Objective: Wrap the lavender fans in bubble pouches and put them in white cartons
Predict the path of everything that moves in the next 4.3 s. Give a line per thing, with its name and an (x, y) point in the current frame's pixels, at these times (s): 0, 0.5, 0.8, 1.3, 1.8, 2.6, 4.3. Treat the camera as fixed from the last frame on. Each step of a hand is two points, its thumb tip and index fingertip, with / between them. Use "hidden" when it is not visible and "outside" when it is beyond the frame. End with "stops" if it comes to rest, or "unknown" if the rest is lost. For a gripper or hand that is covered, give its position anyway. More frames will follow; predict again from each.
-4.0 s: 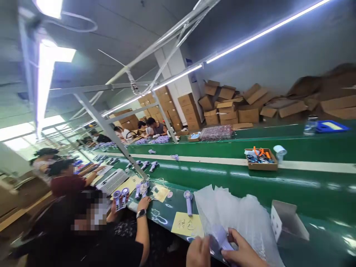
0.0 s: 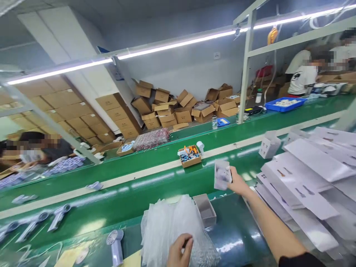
lavender handheld fan: (116, 247) (115, 247) (116, 247) (202, 255) (249, 266) outside (240, 262)
clear bubble pouch: hidden hidden hidden (172, 228) (195, 227) (193, 236) (240, 262)
white carton: (222, 176) (221, 167) (226, 161) stops
left hand: (194, 238)/(194, 240) (115, 247)/(114, 249) (108, 243)/(109, 243) outside outside/(209, 260) (204, 261)/(202, 256) (229, 253)/(232, 257)
right hand: (226, 184)/(227, 170) (212, 166)/(211, 159) (213, 179)/(217, 173) (191, 243)/(189, 242) (235, 254)/(237, 247) outside (261, 266)/(253, 247)

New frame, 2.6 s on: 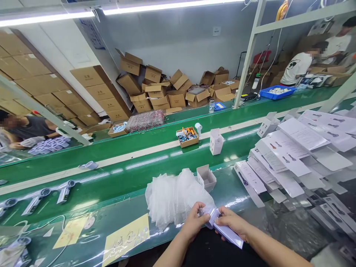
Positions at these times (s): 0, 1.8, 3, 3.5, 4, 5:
lavender handheld fan: (222, 227) (243, 209) (259, 207) (276, 203) (254, 201) hidden
clear bubble pouch: (197, 196) (236, 209) (245, 205) (263, 202) (244, 200) (215, 144)
white carton: (250, 179) (250, 179) (237, 189) (245, 189) (253, 192) (225, 136)
left hand: (207, 211)/(205, 210) (228, 205)/(229, 208) (236, 204)/(239, 203) (255, 211)/(256, 195) (238, 207)/(234, 198) unknown
right hand: (216, 222)/(216, 216) (251, 211)/(245, 200) (243, 189)/(236, 188) (241, 194)/(234, 190) (238, 192)/(237, 193) (220, 150)/(215, 139)

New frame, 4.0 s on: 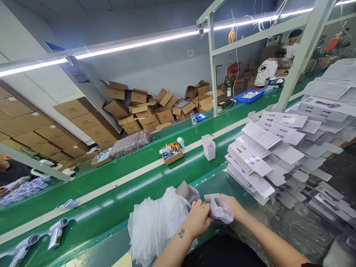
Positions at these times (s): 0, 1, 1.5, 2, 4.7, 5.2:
clear bubble pouch: (221, 212) (194, 156) hidden hidden hidden hidden
white carton: (216, 205) (190, 154) (184, 155) (182, 160) stops
right hand: (215, 204)/(215, 205) (198, 162)/(193, 152) (195, 162)/(196, 153) (200, 221)/(201, 208) unknown

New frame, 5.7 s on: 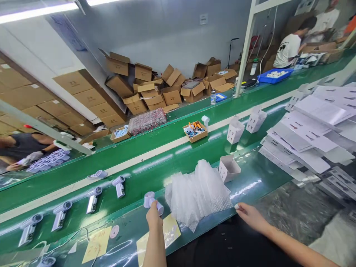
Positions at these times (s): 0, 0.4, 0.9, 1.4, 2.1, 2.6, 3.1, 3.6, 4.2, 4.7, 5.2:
lavender handheld fan: (153, 203) (231, 197) (264, 209) (253, 209) (257, 211) (256, 213) (254, 213) (263, 208) (237, 163) (232, 162) (230, 159)
clear bubble pouch: (212, 187) (212, 187) (214, 181) (219, 178) (222, 181) (221, 183) (223, 184) (258, 203) (231, 164) (226, 162) (224, 159)
white carton: (229, 168) (229, 168) (229, 168) (229, 168) (229, 168) (229, 168) (229, 168) (229, 168) (239, 163) (232, 166) (230, 165)
left hand: (157, 197)/(160, 199) (225, 198)/(232, 207) (224, 202)/(225, 204) (230, 193)/(233, 195) (231, 202)/(237, 205) (234, 199)/(233, 202) (247, 207)/(247, 210) (250, 203)/(250, 205) (226, 159)/(221, 161) (226, 156)/(223, 159) (220, 152)/(219, 154)
right hand: (235, 210)/(237, 213) (234, 187)/(229, 192) (264, 205)/(257, 200) (250, 204)/(243, 199) (249, 206)/(242, 199) (249, 204)/(246, 203) (247, 202)/(243, 200) (278, 202)/(284, 206) (247, 173)/(236, 163) (235, 174)/(231, 160) (233, 172)/(229, 159)

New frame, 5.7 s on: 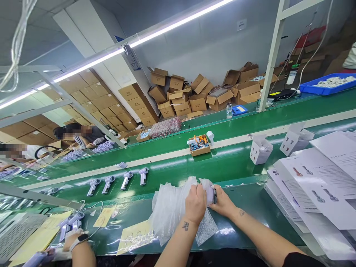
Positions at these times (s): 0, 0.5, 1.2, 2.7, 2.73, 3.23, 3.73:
lavender handheld fan: (205, 194) (206, 191) (203, 192) (199, 188) (201, 188) (210, 194) (213, 194)
clear bubble pouch: (204, 191) (205, 188) (200, 189) (194, 190) (196, 190) (209, 193) (215, 189)
left hand: (203, 189)/(203, 189) (202, 190)/(199, 182) (199, 187)/(194, 188) (179, 198)/(179, 197) (182, 198)/(183, 198) (199, 195)/(206, 198) (209, 187)/(211, 177)
right hand: (212, 202)/(211, 187) (215, 201)/(211, 184) (212, 202)/(209, 188) (215, 206)/(211, 187) (215, 206)/(211, 187) (214, 206)/(209, 188) (212, 194)/(212, 181)

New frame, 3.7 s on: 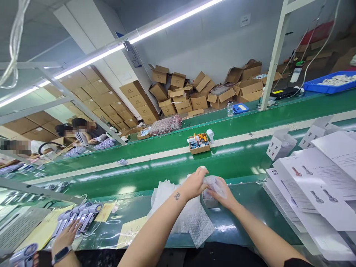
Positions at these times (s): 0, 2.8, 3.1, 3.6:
white carton: (211, 197) (229, 162) (235, 149) (247, 148)
right hand: (210, 193)/(210, 180) (225, 169)/(217, 161) (233, 150)/(233, 144) (253, 143)/(257, 141)

